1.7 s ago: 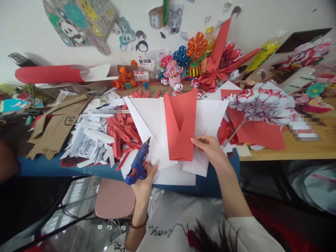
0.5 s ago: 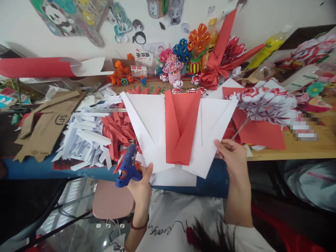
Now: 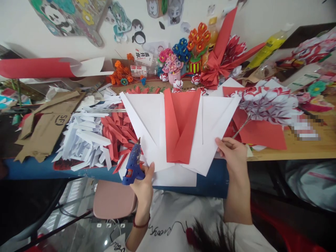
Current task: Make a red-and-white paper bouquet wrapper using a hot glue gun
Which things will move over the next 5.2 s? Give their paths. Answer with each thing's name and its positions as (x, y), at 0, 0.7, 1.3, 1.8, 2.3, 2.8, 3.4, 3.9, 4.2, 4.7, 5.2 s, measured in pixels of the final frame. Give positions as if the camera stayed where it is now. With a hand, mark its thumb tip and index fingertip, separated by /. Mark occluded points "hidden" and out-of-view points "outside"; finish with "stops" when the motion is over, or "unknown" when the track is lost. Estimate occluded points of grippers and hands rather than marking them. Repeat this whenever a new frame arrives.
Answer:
blue hot glue gun: (133, 165) (135, 164) (135, 164) (135, 163) (136, 163) (135, 165) (149, 166) (164, 164) stops
left hand: (152, 163)/(145, 172) (152, 162)/(146, 172) (152, 163)/(146, 171) (153, 162)/(146, 172) (153, 162)/(146, 171) (152, 163)/(145, 172) (168, 172)/(162, 165) (181, 171)/(177, 168) (183, 172)/(178, 167) (183, 171)/(179, 170) (182, 171)/(178, 177)
right hand: (215, 139)/(219, 142) (215, 137)/(218, 140) (215, 138)/(218, 140) (215, 138)/(217, 140) (214, 138)/(217, 141) (215, 138)/(217, 141) (215, 138)/(217, 141) (216, 140)/(217, 142) (216, 140)/(217, 142) (216, 140)/(217, 143) (194, 159)/(189, 155)

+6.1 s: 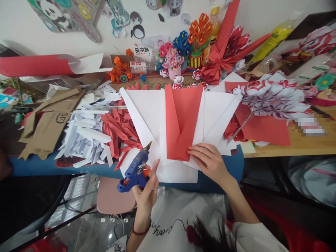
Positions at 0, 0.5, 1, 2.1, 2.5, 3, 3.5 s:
blue hot glue gun: (135, 171) (141, 165) stops
left hand: (155, 174)/(150, 168) (159, 169)/(157, 171) (159, 169)/(155, 166) stops
right hand: (196, 156)/(189, 152) (211, 151)/(219, 143) (209, 151)/(218, 145) (205, 154)/(214, 147) (204, 154)/(214, 145) stops

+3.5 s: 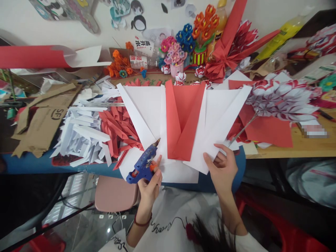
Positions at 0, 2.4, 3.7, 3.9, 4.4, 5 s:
blue hot glue gun: (143, 165) hidden (168, 159) stops
right hand: (204, 155)/(214, 146) (204, 153)/(210, 147) (206, 151)/(212, 140) (198, 155)/(193, 141) (192, 159)/(185, 146) (193, 167)/(184, 155)

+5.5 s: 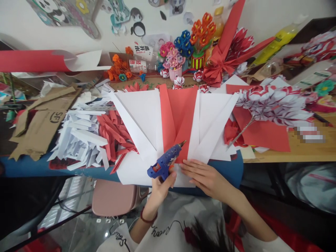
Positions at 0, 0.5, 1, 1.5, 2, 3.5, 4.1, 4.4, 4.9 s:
blue hot glue gun: (165, 162) (130, 167) (136, 167) (138, 164) (137, 165) (141, 162) (153, 130) (155, 128) (158, 130)
folded red paper panel: (177, 124) (177, 124) (177, 124) (177, 124) (177, 124) (188, 132) (187, 139) (186, 136) (183, 132)
folded white paper panel: (211, 128) (211, 128) (211, 128) (211, 128) (205, 132) (221, 139) (217, 143) stops
folded white paper panel: (144, 125) (144, 125) (144, 125) (144, 125) (144, 125) (155, 134) (154, 142) stops
left hand: (175, 171)/(174, 175) (151, 175)/(147, 168) (153, 173)/(151, 168) (154, 172)/(150, 164) (151, 172)/(149, 167) (149, 165)/(142, 165) (157, 134)/(156, 135) (158, 133)/(158, 139) (160, 134)/(158, 133)
right hand: (190, 176)/(181, 165) (188, 167)/(178, 157) (182, 166)/(175, 152) (184, 146)/(179, 131) (199, 117)/(202, 100) (209, 108)/(202, 101) (168, 95)/(170, 97) (167, 93)/(171, 96) (169, 93)/(175, 96)

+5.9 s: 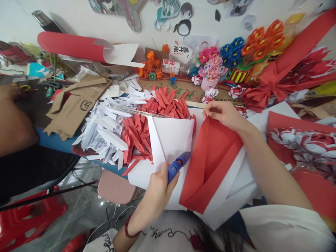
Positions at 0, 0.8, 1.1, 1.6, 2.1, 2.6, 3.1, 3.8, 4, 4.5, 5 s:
blue hot glue gun: (177, 166) (164, 173) (158, 165) (159, 163) (161, 162) (161, 162) (161, 162) (158, 162) (158, 166) (157, 171) (157, 171)
folded red paper panel: (210, 164) (210, 164) (208, 163) (208, 164) (207, 167) (205, 166) (204, 165) (207, 168) (208, 170) (207, 172) (204, 170)
left hand: (178, 173)/(175, 175) (163, 181)/(162, 176) (161, 170)/(159, 168) (164, 169)/(160, 168) (165, 168)/(161, 166) (165, 168)/(162, 164) (166, 169)/(161, 164) (165, 171)/(161, 164) (165, 175)/(162, 168) (167, 183)/(163, 173) (168, 181)/(163, 172)
right hand: (203, 114)/(209, 116) (202, 115)/(208, 116) (198, 113)/(202, 115) (206, 114)/(200, 104) (203, 162)/(196, 147) (201, 159)/(194, 146) (200, 162)/(193, 150) (212, 175)/(202, 159) (221, 209)/(217, 197) (237, 211)/(237, 196) (197, 166)/(193, 148)

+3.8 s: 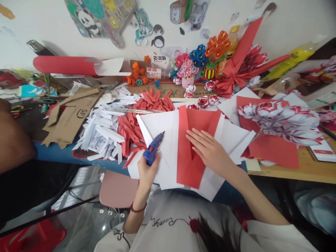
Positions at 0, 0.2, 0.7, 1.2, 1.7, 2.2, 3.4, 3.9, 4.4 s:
blue hot glue gun: (153, 148) (152, 151) (152, 154) (152, 154) (152, 154) (153, 154) (152, 154) (145, 156) (102, 197)
left hand: (159, 154)/(156, 150) (159, 156)/(156, 153) (161, 161)/(158, 157) (161, 160)/(158, 156) (162, 159)/(158, 156) (162, 159)/(158, 156) (161, 159)/(158, 157) (156, 163)/(154, 163) (125, 184)/(118, 188)
right hand: (195, 147)/(186, 135) (205, 170)/(198, 157) (216, 168)/(212, 153) (184, 144)/(179, 130) (182, 140)/(179, 127) (181, 142)/(178, 130) (183, 158)/(177, 145) (182, 156)/(176, 142) (182, 148)/(178, 135)

